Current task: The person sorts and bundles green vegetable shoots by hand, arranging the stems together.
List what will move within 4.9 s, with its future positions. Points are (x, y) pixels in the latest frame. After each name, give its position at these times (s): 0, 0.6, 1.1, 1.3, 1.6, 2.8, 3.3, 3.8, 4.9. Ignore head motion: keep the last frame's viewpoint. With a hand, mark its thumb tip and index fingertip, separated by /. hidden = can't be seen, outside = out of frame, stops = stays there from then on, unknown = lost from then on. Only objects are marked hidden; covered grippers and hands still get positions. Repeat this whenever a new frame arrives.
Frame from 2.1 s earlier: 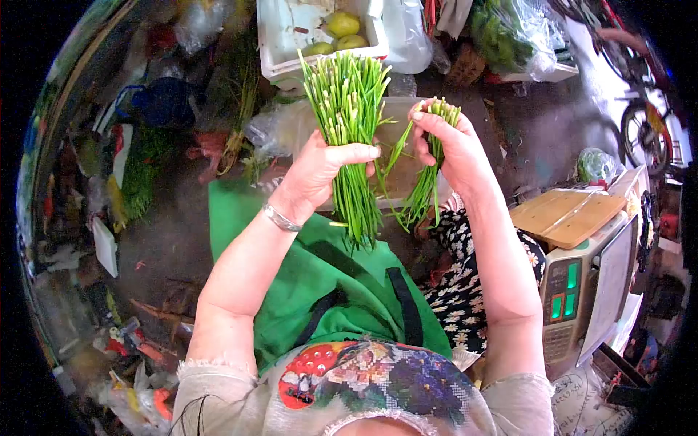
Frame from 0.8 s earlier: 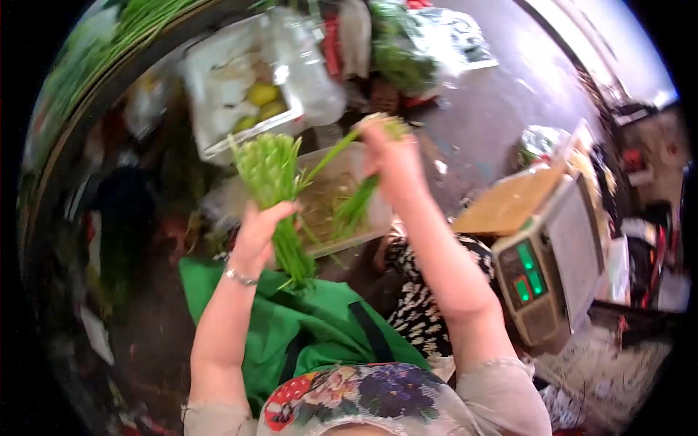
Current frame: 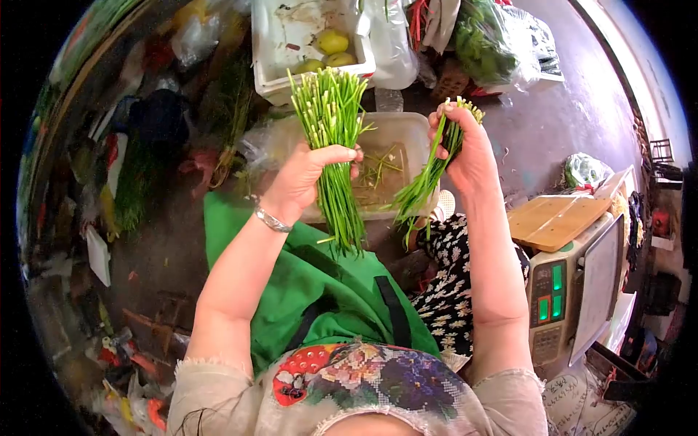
large bunch of green shoots: (334, 153) (347, 160) (337, 158) (320, 152) (330, 156) (351, 167) (312, 152) (335, 156) (340, 160)
small bunch of green shoots: (438, 161) (408, 183) (424, 173) (438, 166) (429, 174) (412, 182) (467, 150) (439, 149) (410, 176)
left hand: (352, 152)/(352, 136) (365, 168)/(375, 143) (360, 160)/(359, 137) (342, 147)/(338, 132) (351, 151)/(349, 134) (370, 175)/(379, 150) (331, 144)/(330, 135) (355, 155)/(354, 138) (361, 163)/(358, 139)
right hand: (450, 109)/(445, 113) (372, 149)/(373, 145) (413, 119)/(417, 123) (429, 112)/(434, 117) (403, 124)/(408, 126) (386, 135)/(390, 139) (487, 97)/(489, 104) (443, 102)/(439, 103) (399, 125)/(404, 132)

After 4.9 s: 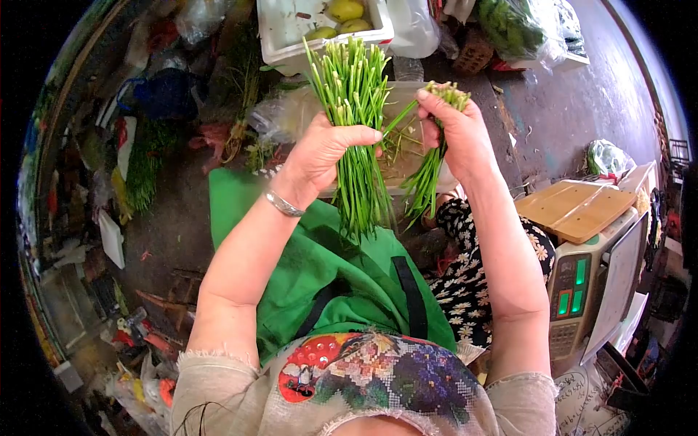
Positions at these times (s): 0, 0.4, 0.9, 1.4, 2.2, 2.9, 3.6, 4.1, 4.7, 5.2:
large bunch of green shoots: (356, 131) (332, 124) (335, 122) (366, 135) (340, 127) (343, 124) (364, 135) (343, 122) (309, 115) (342, 124)
small bunch of green shoots: (435, 150) (487, 124) (490, 117) (426, 160) (439, 146) (461, 145) (431, 166) (453, 139) (495, 122) (450, 147)
left hand: (379, 134)/(376, 108) (353, 117)/(347, 93) (353, 117)/(354, 95) (392, 147)/(395, 117) (367, 121)/(361, 100) (367, 125)/(362, 101) (379, 141)/(398, 114) (364, 120)/(364, 98) (320, 103)/(321, 88) (363, 123)/(367, 102)
right hand: (423, 93)/(428, 101) (508, 71)/(507, 74) (512, 67)/(506, 67) (384, 119)/(390, 113) (432, 86)/(434, 91) (442, 96)/(444, 102) (400, 111)/(402, 116) (460, 77)/(465, 84) (524, 71)/(521, 73) (441, 81)/(440, 84)

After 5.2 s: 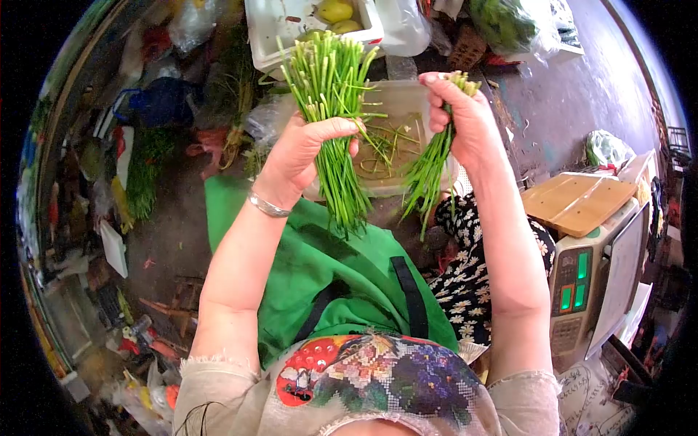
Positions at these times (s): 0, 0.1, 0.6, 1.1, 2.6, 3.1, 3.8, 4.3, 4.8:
large bunch of green shoots: (332, 126) (340, 130) (337, 129) (297, 120) (326, 124) (339, 130) (327, 128) (336, 119) (335, 119)
small bunch of green shoots: (442, 144) (435, 146) (446, 136) (465, 126) (447, 137) (432, 151) (439, 141) (443, 143) (470, 122)
left hand: (352, 124)/(355, 103) (363, 133)/(367, 110) (355, 129)/(358, 106) (308, 104)/(305, 91) (340, 116)/(348, 98) (363, 127)/(370, 109) (348, 120)/(345, 99) (347, 136)/(344, 102) (341, 133)/(339, 102)
right hand: (430, 78)/(429, 80) (417, 82)/(416, 87) (444, 72)/(443, 80) (472, 63)/(471, 62) (425, 79)/(429, 81) (403, 98)/(411, 100) (418, 83)/(422, 86) (421, 81)/(421, 83) (487, 60)/(482, 64)

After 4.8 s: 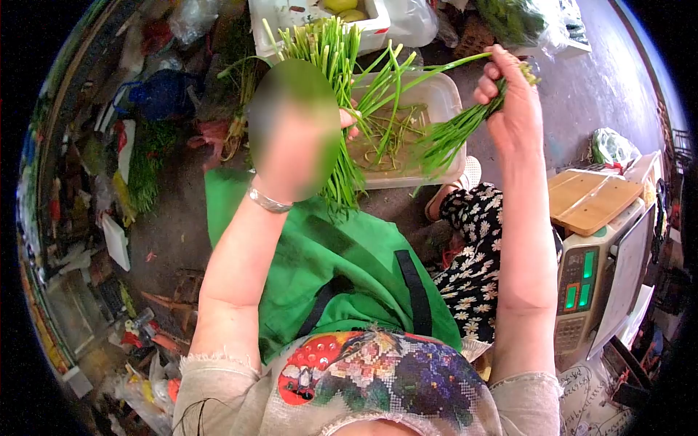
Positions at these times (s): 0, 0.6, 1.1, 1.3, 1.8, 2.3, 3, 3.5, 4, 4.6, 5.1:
large bunch of green shoots: (340, 109) (341, 111) (314, 111) (310, 108) (335, 108) (352, 117) (349, 119) (331, 111) (333, 112) (363, 131) (334, 114)
small bunch of green shoots: (480, 114) (447, 135) (488, 114) (477, 122) (436, 146) (425, 146) (488, 112) (484, 115) (473, 117) (438, 136) (472, 115)
left hand: (347, 123)/(344, 91) (349, 127)/(349, 93) (333, 106)/(327, 79) (330, 101)/(323, 77) (360, 113)/(361, 88) (379, 122)/(381, 98) (372, 131)/(377, 93) (355, 114)/(355, 88) (358, 115)/(360, 82) (388, 142)/(396, 110) (355, 120)/(358, 88)
right hand: (498, 51)/(493, 56) (427, 69)/(427, 72) (501, 49)/(502, 54) (465, 56)/(468, 56) (400, 96)/(405, 95) (395, 96)/(399, 93) (488, 50)/(485, 51) (489, 51)/(495, 60) (473, 54)/(470, 56) (419, 75)/(421, 78) (488, 54)/(482, 50)

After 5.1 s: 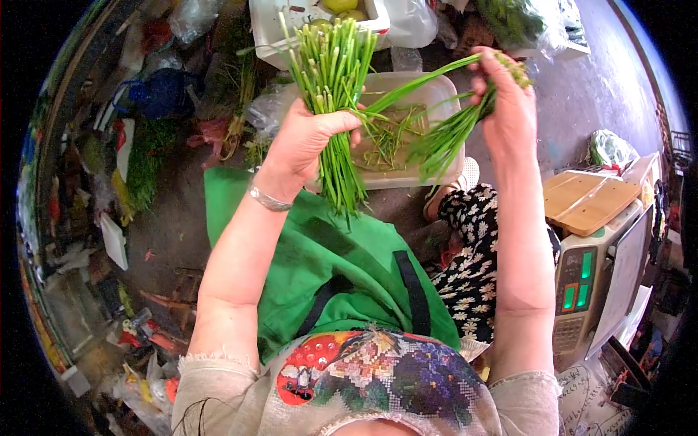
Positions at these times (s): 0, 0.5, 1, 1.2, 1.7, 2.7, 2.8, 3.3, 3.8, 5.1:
large bunch of green shoots: (334, 113) (298, 96) (341, 114) (350, 122) (364, 129) (336, 110) (342, 112) (346, 114) (348, 118) (355, 114)
small bunch of green shoots: (471, 116) (487, 111) (448, 116) (436, 123) (442, 138) (448, 134) (441, 136) (433, 146) (448, 135) (450, 130)
left hand: (356, 120)/(358, 88) (321, 94)/(314, 77) (365, 117)/(368, 89) (372, 128)/(383, 101) (385, 138)/(397, 112) (358, 112)/(357, 91) (366, 114)/(367, 94) (371, 118)/(372, 98) (376, 128)/(376, 99) (364, 130)/(368, 105)
right hand: (488, 55)/(481, 52) (503, 52)/(499, 53) (452, 61)/(441, 65) (441, 67)/(433, 70) (428, 74)/(427, 78) (440, 68)/(440, 72) (425, 77)/(427, 78) (400, 103)/(403, 98) (429, 74)/(430, 75) (447, 66)/(445, 70)

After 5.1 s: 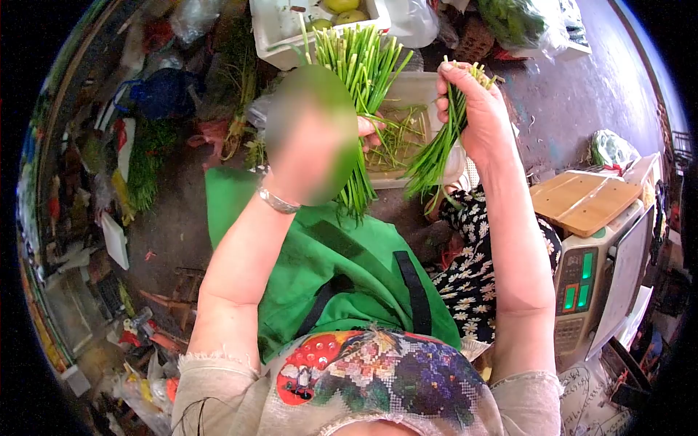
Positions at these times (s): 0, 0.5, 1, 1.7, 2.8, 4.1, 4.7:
large bunch of green shoots: (357, 114) (363, 104) (362, 105) (343, 110) (346, 114) (368, 126) (352, 116)
small bunch of green shoots: (450, 131) (423, 144) (427, 150) (435, 162) (433, 166) (439, 140) (441, 134)
left hand: (365, 130)/(369, 105) (373, 128)/(377, 99) (368, 131)/(374, 105) (372, 111)/(371, 80) (371, 118)/(381, 81) (392, 137)/(406, 109) (375, 125)/(375, 90)
right hand: (448, 66)/(446, 70) (414, 86)/(407, 86) (410, 92)/(405, 91) (428, 85)/(410, 92) (430, 89)/(409, 93) (429, 77)/(424, 81) (437, 72)/(425, 71)

